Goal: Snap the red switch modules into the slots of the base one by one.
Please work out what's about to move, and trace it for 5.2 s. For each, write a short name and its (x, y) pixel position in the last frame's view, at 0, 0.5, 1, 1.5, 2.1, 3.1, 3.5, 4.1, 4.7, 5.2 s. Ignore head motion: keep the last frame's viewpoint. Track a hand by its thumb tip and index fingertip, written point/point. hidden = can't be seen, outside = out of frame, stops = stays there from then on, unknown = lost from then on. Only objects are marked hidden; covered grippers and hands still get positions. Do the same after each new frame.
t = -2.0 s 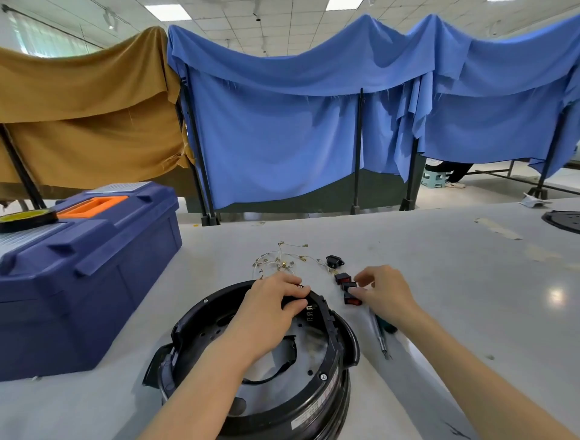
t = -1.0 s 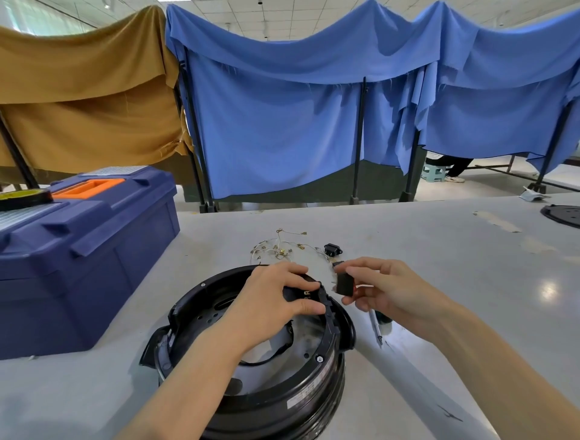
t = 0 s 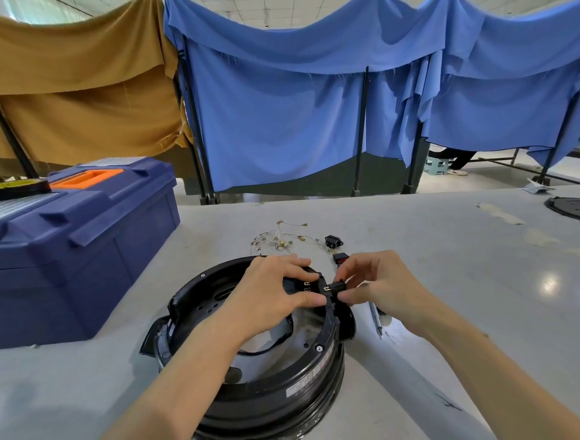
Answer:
round black appliance base: (251, 342) (251, 343) (251, 344) (248, 344) (250, 345) (247, 342) (248, 343) (247, 344) (246, 337) (253, 323)
left hand: (326, 296)/(319, 270) (325, 296)/(319, 271) (325, 296)/(319, 271) (321, 297)/(315, 271) (321, 297)/(317, 274) (320, 298)/(315, 271) (320, 297)/(315, 272) (319, 296)/(317, 275) (309, 285)/(314, 275) (328, 304)/(314, 259)
right hand: (343, 300)/(340, 288) (345, 302)/(340, 292) (340, 304)/(338, 291) (337, 304)/(332, 290) (341, 303)/(334, 292) (339, 299)/(338, 296) (347, 296)/(332, 294) (348, 295)/(331, 298) (376, 273)/(363, 275) (344, 255)/(351, 260)

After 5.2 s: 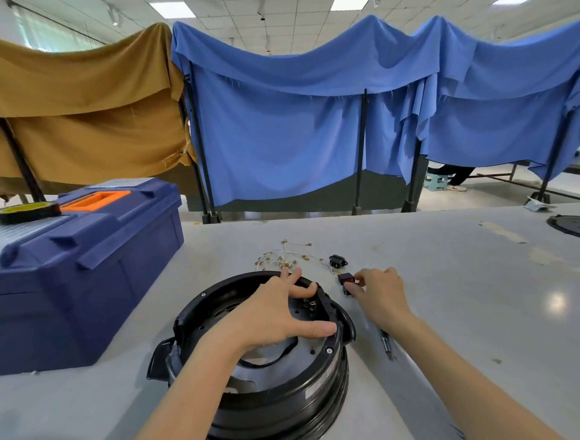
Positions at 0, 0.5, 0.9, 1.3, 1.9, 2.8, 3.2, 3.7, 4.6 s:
red and black switch module: (349, 288) (352, 294) (356, 287) (341, 293) (345, 303) (342, 309) (340, 311) stops
right hand: (349, 276)/(356, 281) (355, 295)/(352, 282) (357, 292)/(348, 276) (347, 302)/(341, 291) (352, 313)/(345, 303) (345, 319)/(339, 306) (342, 323)/(336, 309) (341, 324)/(333, 310) (343, 319)/(343, 314)

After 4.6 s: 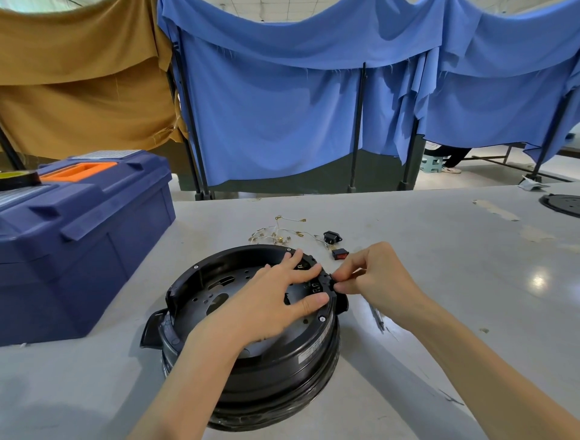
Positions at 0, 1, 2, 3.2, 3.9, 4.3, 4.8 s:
red and black switch module: (332, 283) (331, 283) (332, 283) (338, 270) (341, 272) (338, 282) (335, 278)
left hand: (327, 294)/(325, 257) (327, 295)/(325, 257) (291, 286)/(317, 252) (319, 286)/(335, 253) (326, 291)/(319, 251) stops
right hand: (337, 290)/(338, 285) (336, 287)/(337, 285) (338, 292)/(335, 283) (339, 264)/(331, 260) (345, 284)/(334, 270) (345, 296)/(342, 280) (338, 289)/(341, 275)

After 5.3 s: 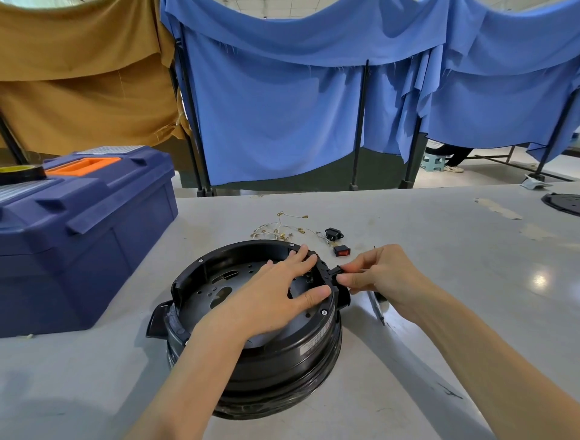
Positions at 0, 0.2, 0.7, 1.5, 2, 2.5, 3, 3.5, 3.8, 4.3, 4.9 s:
right hand: (338, 285)/(343, 280) (339, 284)/(344, 282) (340, 287)/(339, 285) (339, 281)/(342, 283) (338, 283)/(340, 283) (340, 278)/(336, 279) (341, 280)/(338, 282) (342, 280)/(334, 283) (347, 283)/(337, 283) (361, 256)/(349, 251) (337, 259)/(334, 248)

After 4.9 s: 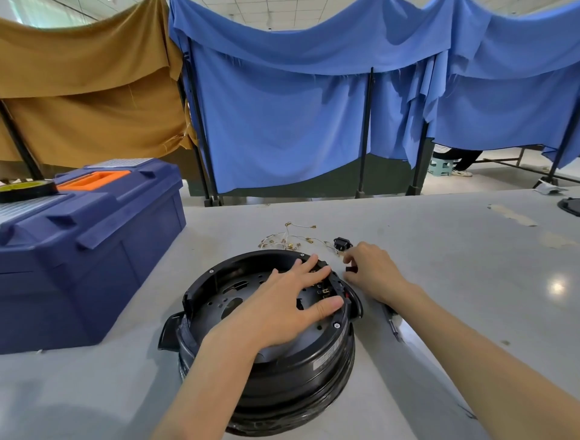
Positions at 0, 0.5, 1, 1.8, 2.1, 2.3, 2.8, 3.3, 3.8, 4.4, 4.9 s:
red and black switch module: (351, 267) (354, 253) (364, 283) (355, 298) (355, 299) (354, 300) (353, 300) stops
left hand: (341, 301)/(333, 262) (349, 313)/(339, 273) (349, 329)/(337, 285) (348, 325)/(342, 277) (350, 326)/(342, 277) (348, 325)/(342, 277) (349, 327)/(341, 278) (350, 329)/(341, 280) (348, 326)/(340, 280) stops
right hand: (347, 270)/(344, 258) (363, 245)/(346, 245) (366, 291)/(359, 276) (359, 312)/(353, 296) (355, 315)/(355, 294) (361, 313)/(361, 302) (357, 310)/(363, 304) (350, 309)/(353, 301) stops

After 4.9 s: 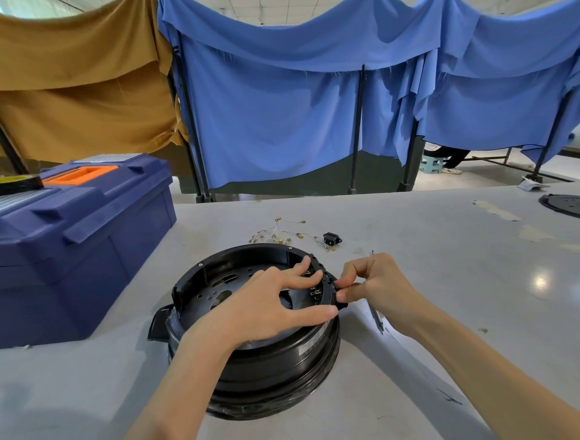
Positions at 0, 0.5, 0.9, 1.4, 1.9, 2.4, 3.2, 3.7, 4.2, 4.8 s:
round black appliance base: (253, 320) (254, 321) (253, 320) (253, 320) (253, 320) (255, 321) (255, 322) (256, 321) (277, 321) (278, 331)
red and black switch module: (334, 290) (335, 290) (333, 290) (333, 291) (335, 290) (316, 295) stops
left hand: (337, 313)/(328, 272) (327, 306)/(328, 272) (326, 302)/(326, 270) (327, 303)/(327, 271) (314, 287)/(327, 266) (260, 250)/(265, 228) (215, 259)/(219, 253) (221, 258)/(226, 231) (239, 259)/(236, 248) (252, 262)/(239, 260)
right hand: (336, 302)/(342, 296) (338, 300)/(342, 297) (338, 298)/(344, 298) (353, 297)/(331, 292) (359, 300)/(336, 302) (337, 270)/(329, 269) (304, 293)/(310, 248) (301, 303)/(309, 260) (324, 289)/(334, 250) (339, 281)/(342, 271)

